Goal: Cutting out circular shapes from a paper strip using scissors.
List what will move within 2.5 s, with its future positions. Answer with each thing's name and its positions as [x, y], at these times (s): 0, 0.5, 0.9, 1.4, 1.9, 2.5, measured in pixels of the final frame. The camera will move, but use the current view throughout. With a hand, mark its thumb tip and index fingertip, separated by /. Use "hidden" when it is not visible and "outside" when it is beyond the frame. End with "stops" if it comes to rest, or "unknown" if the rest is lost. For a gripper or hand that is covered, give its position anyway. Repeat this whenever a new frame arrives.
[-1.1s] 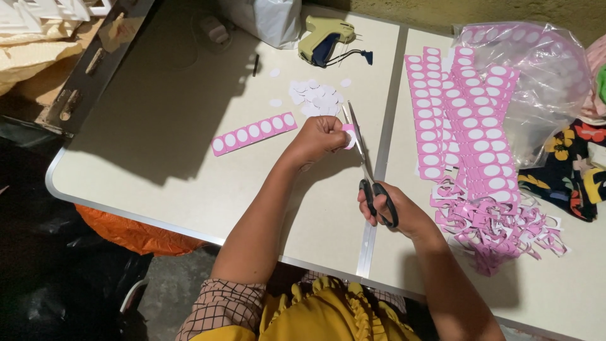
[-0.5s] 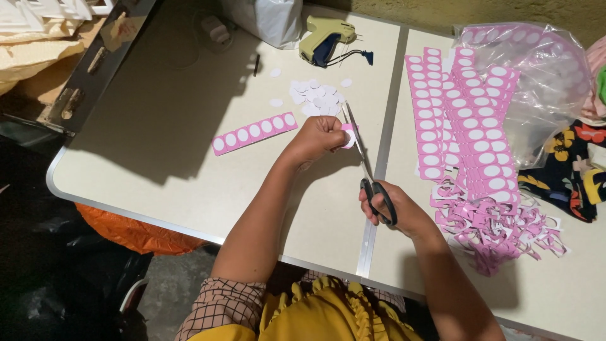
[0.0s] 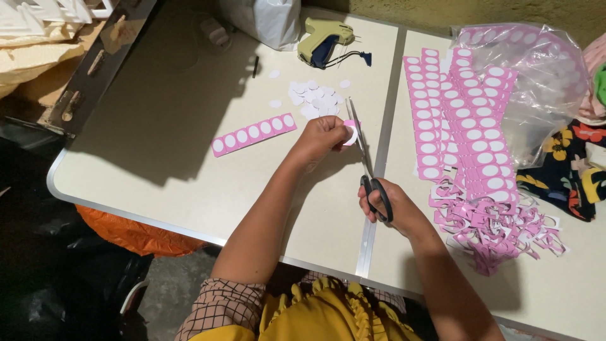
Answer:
left hand: [348, 133]/[343, 136] [362, 136]/[356, 140] [360, 140]/[357, 142] [360, 138]/[354, 140] [354, 142]/[350, 143] [351, 142]/[345, 143]

